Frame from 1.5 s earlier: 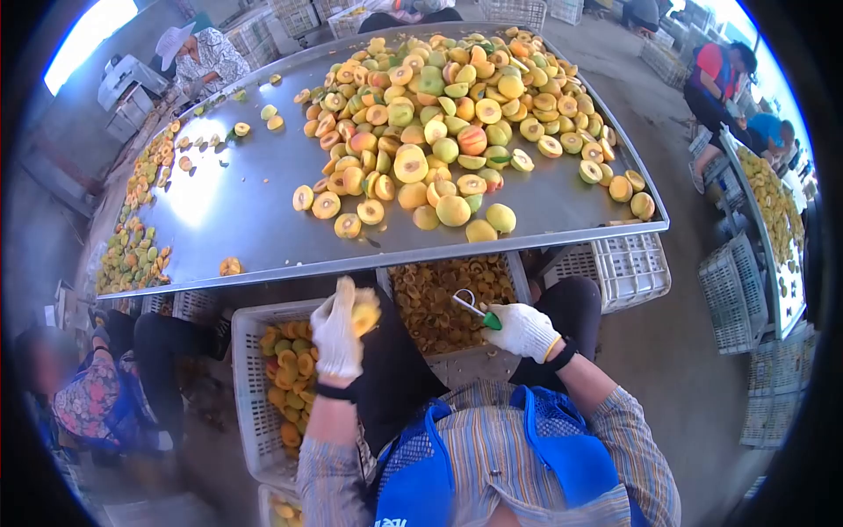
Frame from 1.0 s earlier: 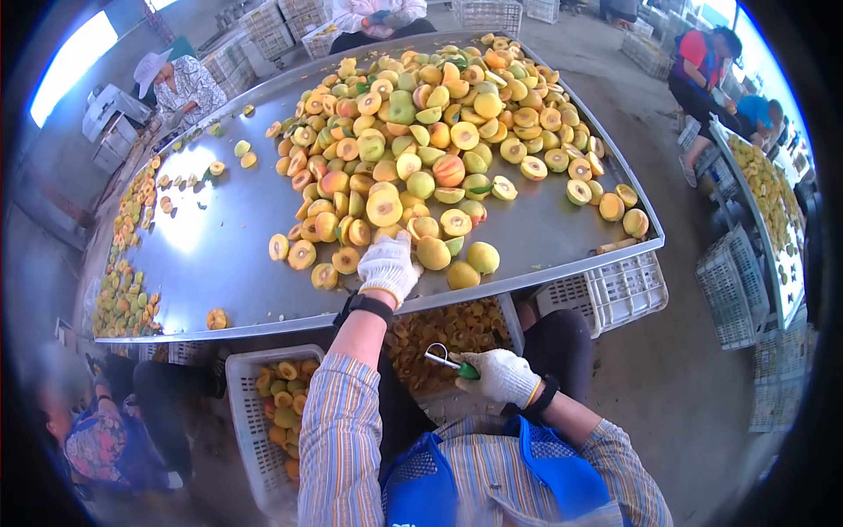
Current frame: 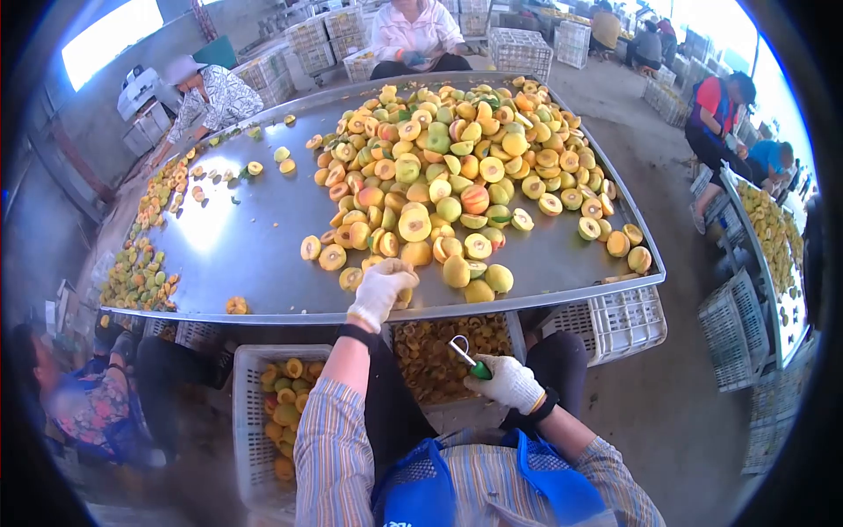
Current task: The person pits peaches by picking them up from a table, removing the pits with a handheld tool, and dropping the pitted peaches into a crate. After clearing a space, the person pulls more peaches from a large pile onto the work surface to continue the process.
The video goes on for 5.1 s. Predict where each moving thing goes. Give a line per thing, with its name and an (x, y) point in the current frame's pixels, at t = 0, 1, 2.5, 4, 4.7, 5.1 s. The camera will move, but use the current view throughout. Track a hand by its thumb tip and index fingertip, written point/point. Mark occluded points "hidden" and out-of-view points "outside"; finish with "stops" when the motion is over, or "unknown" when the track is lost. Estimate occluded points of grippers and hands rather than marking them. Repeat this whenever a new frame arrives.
green-handled pitting tool: (472, 362) (462, 388) (461, 366) (468, 388) stops
yellow-green peach half: (400, 295) (447, 375) hidden hidden hidden hidden
large yellow peach half: (415, 223) (415, 223) (415, 223) (450, 376) (456, 377) (459, 385)
left hand: (413, 278)/(413, 274) (407, 339)/(451, 348) (394, 260)/(386, 255) (415, 354)/(448, 348) (428, 353)/(452, 349) (433, 361)/(452, 351)
right hand: (467, 382)/(472, 367) (456, 405)/(458, 384) (464, 382)/(467, 367) (474, 396)/(472, 382) (481, 391)/(477, 379) (482, 396)/(475, 384)

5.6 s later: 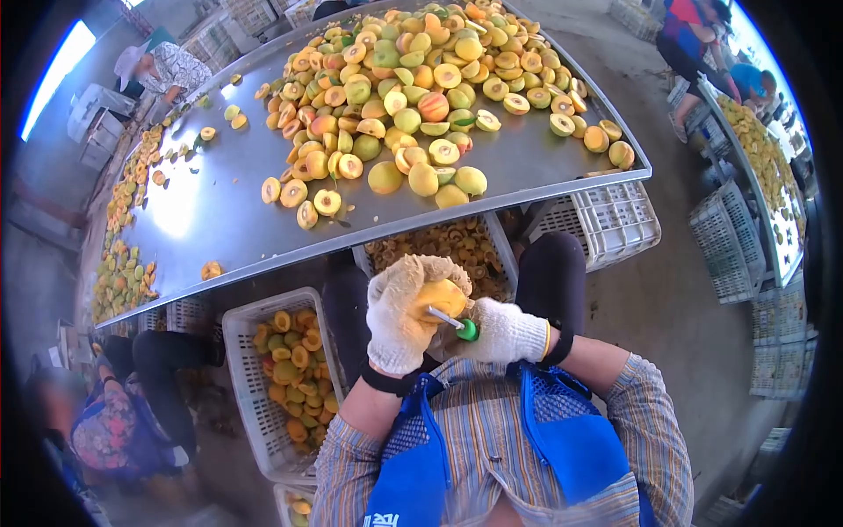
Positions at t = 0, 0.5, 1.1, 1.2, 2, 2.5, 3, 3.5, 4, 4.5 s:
green-handled pitting tool: (457, 324) (447, 338) (452, 291) (452, 297) (446, 274) (454, 303) (459, 307) (450, 315) (450, 316) (438, 316)
golden peach half: (385, 178) (385, 178) (385, 178) (385, 178) (414, 265) (436, 282) (444, 288) (438, 287) (441, 292) (418, 286)
left hand: (414, 267)/(442, 271) (410, 271)/(449, 294) (360, 217)/(345, 194) (395, 190)/(376, 159) (377, 235)/(420, 231) (410, 245)/(437, 250) (447, 264)/(452, 262) (434, 260)/(449, 265) (433, 264)/(446, 269) (390, 257)/(416, 259)
right hand: (447, 353)/(450, 337) (444, 384)/(432, 376) (467, 302)/(460, 289) (467, 303)/(460, 288) (454, 288)/(446, 255) (448, 330)/(450, 318) (460, 320)/(462, 311) (451, 334)/(454, 327) (449, 329)/(453, 323) (436, 356)/(429, 351)

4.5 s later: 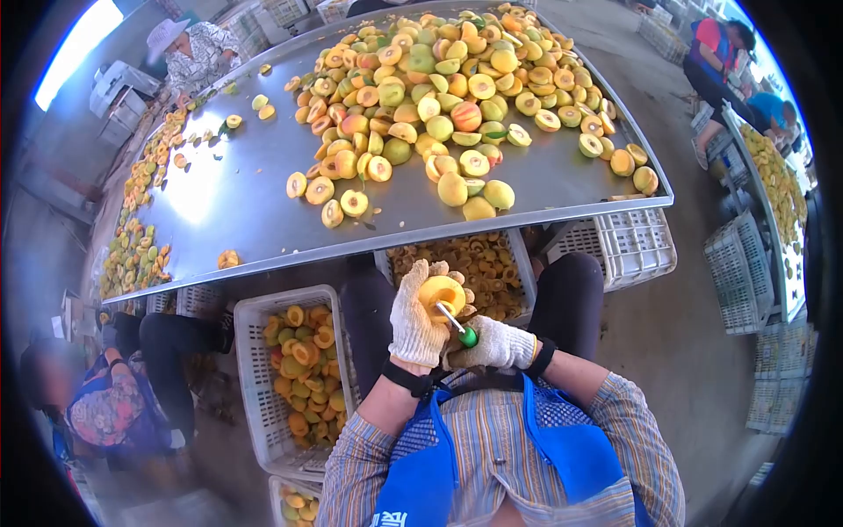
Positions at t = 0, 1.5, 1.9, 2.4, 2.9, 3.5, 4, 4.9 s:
green-handled pitting tool: (458, 327) (477, 286) (480, 297) (471, 325) (475, 320) (484, 304) (493, 285) (478, 320)
yellow peach half: (452, 190) (443, 253) (465, 276) (468, 297) (428, 287) hidden hidden hidden
yellow peach half: (478, 209) (478, 209) (478, 209) (478, 209) (478, 209) (449, 209) (419, 209) (459, 307)
left hand: (417, 265)/(442, 269) (403, 232)/(435, 221) (427, 258)/(466, 245) (428, 249)/(468, 269) (391, 250)/(420, 259) (504, 205)/(474, 193) (398, 192)/(417, 182) (435, 271)/(466, 280)
right hand: (453, 366)/(446, 361) (475, 305)/(477, 282) (482, 312)/(484, 297) (461, 351)/(468, 345) (466, 365)/(453, 354) (483, 329)/(489, 321) (485, 310)/(486, 301) (489, 328)/(485, 308)

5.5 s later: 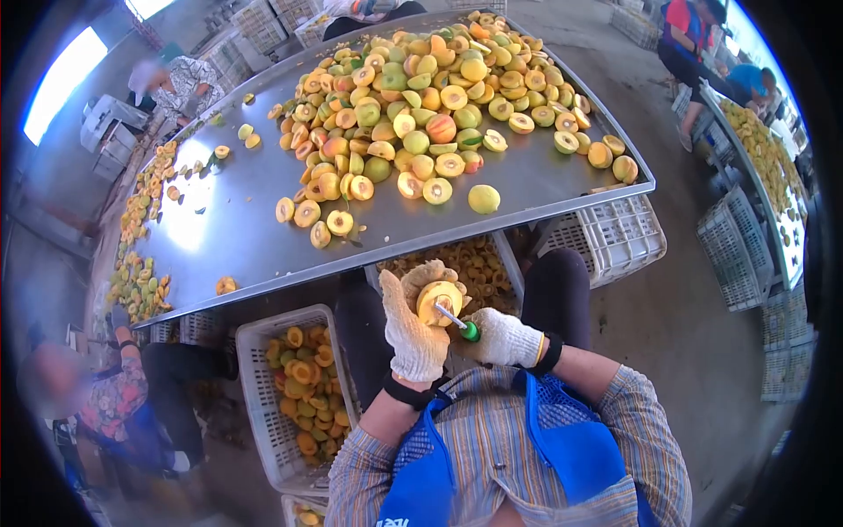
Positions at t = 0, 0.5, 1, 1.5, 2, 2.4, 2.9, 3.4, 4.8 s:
green-handled pitting tool: (461, 324) (456, 342) (447, 350) (457, 335) (467, 324) (471, 295) (467, 324) (467, 345) (466, 287)
yellow peach half: (439, 303) (436, 316) (405, 304) hidden hidden hidden hidden hidden hidden
yellow-green peach half: (483, 199) (483, 199) (483, 199) (483, 199) (474, 194) (433, 269) (448, 303) (459, 317) hidden
orange-yellow peach half: (410, 186) (410, 186) (410, 186) (410, 186) (410, 186) (410, 186) (410, 186) (410, 186) (406, 230)
left hand: (382, 276)/(438, 270) (384, 266)/(442, 304) (361, 263)/(406, 280) (448, 226)/(433, 206) (482, 196)/(471, 185) (400, 247)/(434, 238) (411, 270)/(452, 275) (443, 272)/(468, 294) (383, 222)/(402, 210)
right hand: (452, 347)/(464, 347) (453, 385)/(446, 379) (449, 389)/(436, 384) (476, 343)/(471, 335) (479, 330)/(472, 318) (469, 310)/(468, 290) (463, 341)/(466, 325) (461, 377)/(452, 375) (459, 305)/(464, 272)

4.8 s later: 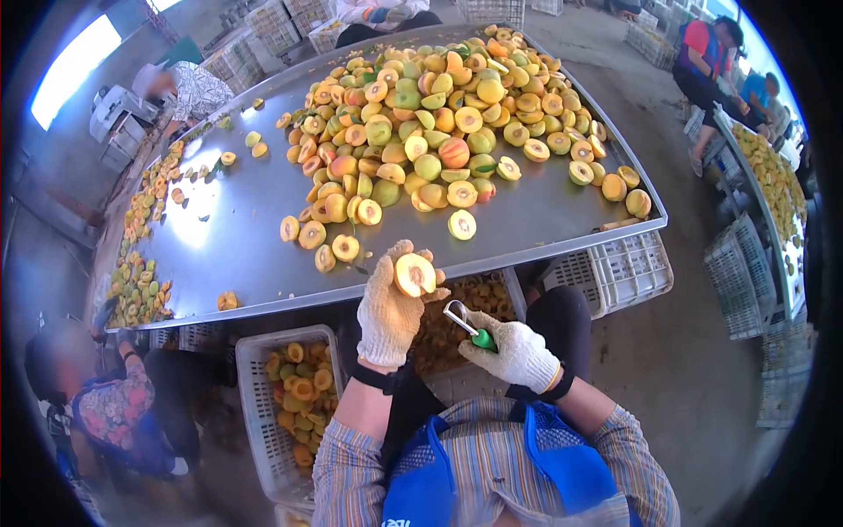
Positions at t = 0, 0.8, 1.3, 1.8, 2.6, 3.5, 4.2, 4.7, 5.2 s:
green-handled pitting tool: (472, 329) (467, 365) (462, 385) (463, 369) (480, 337) (473, 357) (476, 363) (451, 367) (451, 353)
orange-yellow peach half: (415, 275) (444, 356) (445, 367) (368, 341) hidden hidden hidden hidden hidden
green-skinned peach half: (462, 225) (462, 225) (462, 225) (462, 225) (459, 241) (449, 358) (440, 349) (406, 362) (392, 372)
left hand: (391, 263)/(412, 250) (404, 323)/(450, 328) (416, 317)/(454, 355) (328, 313)/(366, 317) (455, 249)/(450, 233) (404, 313)/(453, 321) (405, 301)/(458, 323) (384, 304)/(424, 352) (360, 323)/(399, 365)
right hand: (464, 349)/(471, 312) (470, 380)/(469, 369) (448, 413)/(443, 401) (466, 397)/(464, 387) (483, 349)/(480, 330) (472, 370)/(473, 361) (451, 381)/(455, 375) (434, 396)/(433, 390) (439, 384)/(432, 370)

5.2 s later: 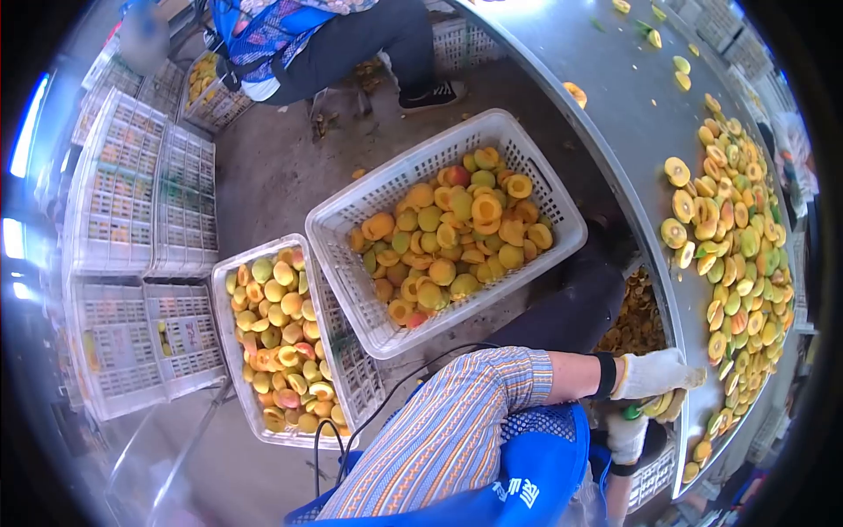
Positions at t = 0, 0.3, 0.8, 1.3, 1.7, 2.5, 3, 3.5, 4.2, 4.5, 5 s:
green-handled pitting tool: (637, 410) (631, 414) (626, 411) (636, 390) (618, 382) (610, 377) (614, 381) (607, 378) (604, 377) (629, 374) (670, 402)
left hand: (703, 367)/(667, 409) (709, 378)/(667, 421) (698, 354)/(667, 404) (607, 238)/(591, 263) (432, 247)/(425, 249) (436, 238)/(443, 244) (419, 236)/(412, 238) (430, 260)/(426, 259) (433, 253)/(428, 257) (448, 222)/(450, 222) (465, 237)/(457, 240)
right hand: (600, 405)/(609, 391) (586, 410)/(591, 401) (585, 411)/(587, 402) (623, 397)/(626, 401) (606, 389)/(613, 394) (600, 383)/(605, 389) (604, 388)/(609, 393) (598, 385)/(602, 390) (594, 382)/(597, 388) (612, 375)/(617, 366) (659, 391)/(667, 378)

